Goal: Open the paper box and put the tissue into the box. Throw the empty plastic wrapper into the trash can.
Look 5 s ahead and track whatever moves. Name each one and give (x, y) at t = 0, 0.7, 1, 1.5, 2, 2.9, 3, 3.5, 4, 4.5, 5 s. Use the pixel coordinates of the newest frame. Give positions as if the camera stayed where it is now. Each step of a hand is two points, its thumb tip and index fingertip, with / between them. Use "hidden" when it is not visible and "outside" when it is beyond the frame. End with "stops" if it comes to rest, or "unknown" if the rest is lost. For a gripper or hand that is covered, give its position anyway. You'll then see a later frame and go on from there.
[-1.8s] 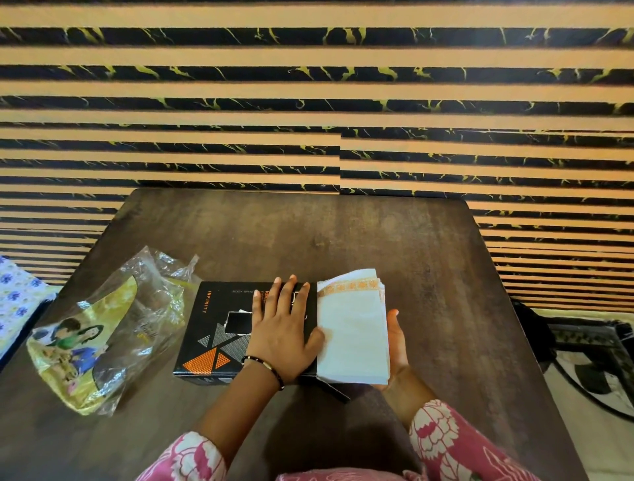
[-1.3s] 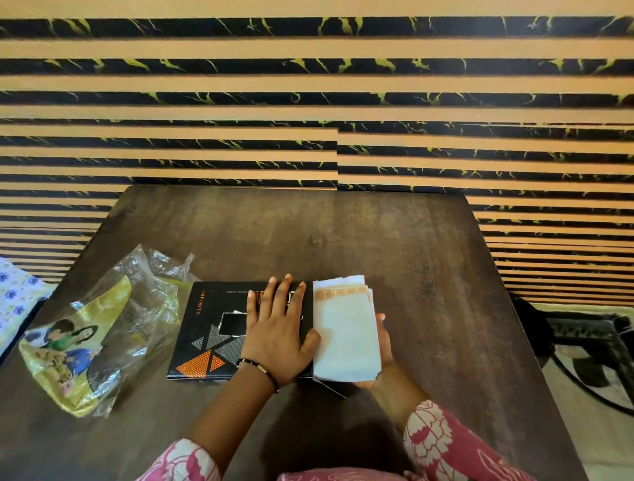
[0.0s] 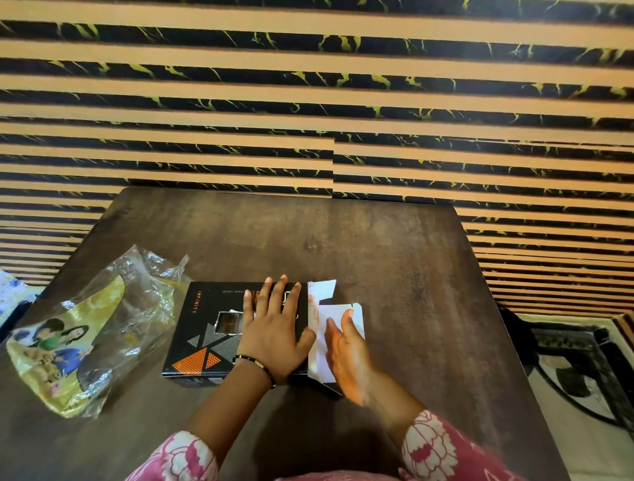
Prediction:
left hand: (309, 322)/(296, 278) (303, 319)/(297, 280) (303, 319)/(296, 277) (310, 314)/(313, 288) (313, 314)/(312, 278) (315, 338)/(316, 295) (314, 338)/(316, 295) (311, 327)/(308, 282) (307, 315)/(306, 278) (285, 309)/(293, 279) (189, 331)/(193, 309)
right hand: (337, 312)/(315, 323) (355, 297)/(329, 300) (352, 275)/(325, 288) (312, 363)/(310, 349) (329, 375)/(322, 372) (348, 354)/(366, 335) (348, 342)/(353, 328) (325, 347)/(323, 317) (306, 348)/(308, 322) (299, 349)/(312, 320) (311, 347)/(316, 317)

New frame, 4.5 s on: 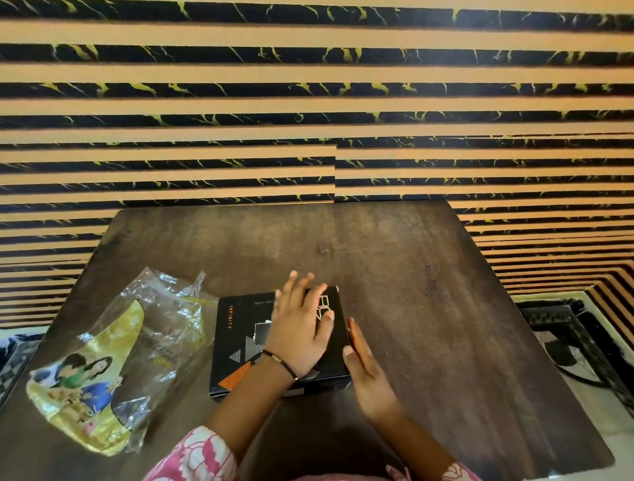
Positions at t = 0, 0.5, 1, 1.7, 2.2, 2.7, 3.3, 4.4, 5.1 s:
black cardboard box with orange triangles: (279, 341) (294, 337) (306, 275) (310, 216) (308, 209) stops
clear and yellow plastic wrapper: (119, 361) (119, 361) (119, 361) (119, 361) (119, 361) (152, 350) (281, 336) (321, 351) (414, 395)
left hand: (331, 310)/(326, 281) (232, 345)/(230, 323) (256, 260)/(253, 254) (269, 199)/(268, 196) (270, 208)/(265, 207) (177, 370)/(133, 346) (273, 375)/(270, 347) (327, 368)/(323, 334) (485, 397)/(474, 350)
right hand: (342, 349)/(348, 319) (353, 345)/(352, 316) (353, 272)/(353, 256) (348, 200)/(348, 191) (340, 206)/(344, 184) (240, 354)/(235, 319) (318, 369)/(311, 333) (316, 375)/(317, 332) (452, 407)/(443, 377)

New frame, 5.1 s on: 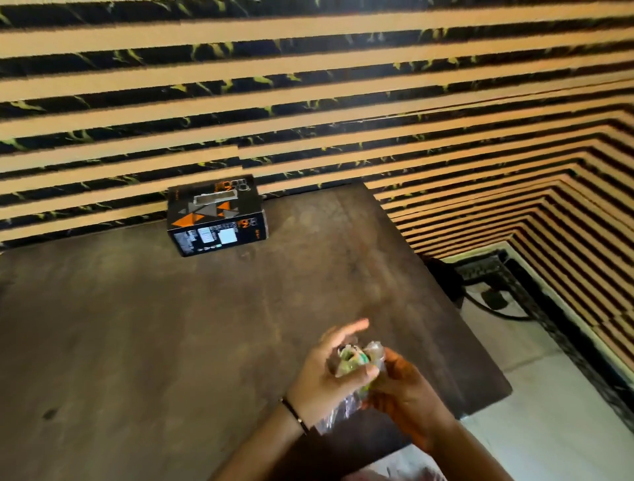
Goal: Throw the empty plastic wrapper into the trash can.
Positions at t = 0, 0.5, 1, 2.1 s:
clear and yellow plastic wrapper: (354, 375) (548, 354) (614, 313) (454, 279)
left hand: (378, 370)/(371, 327) (528, 326)/(536, 317) outside/(631, 299) (449, 292)/(437, 283)
right hand: (357, 385)/(351, 357) (564, 399)/(564, 323) (627, 323)/(620, 300) (457, 282)/(452, 276)

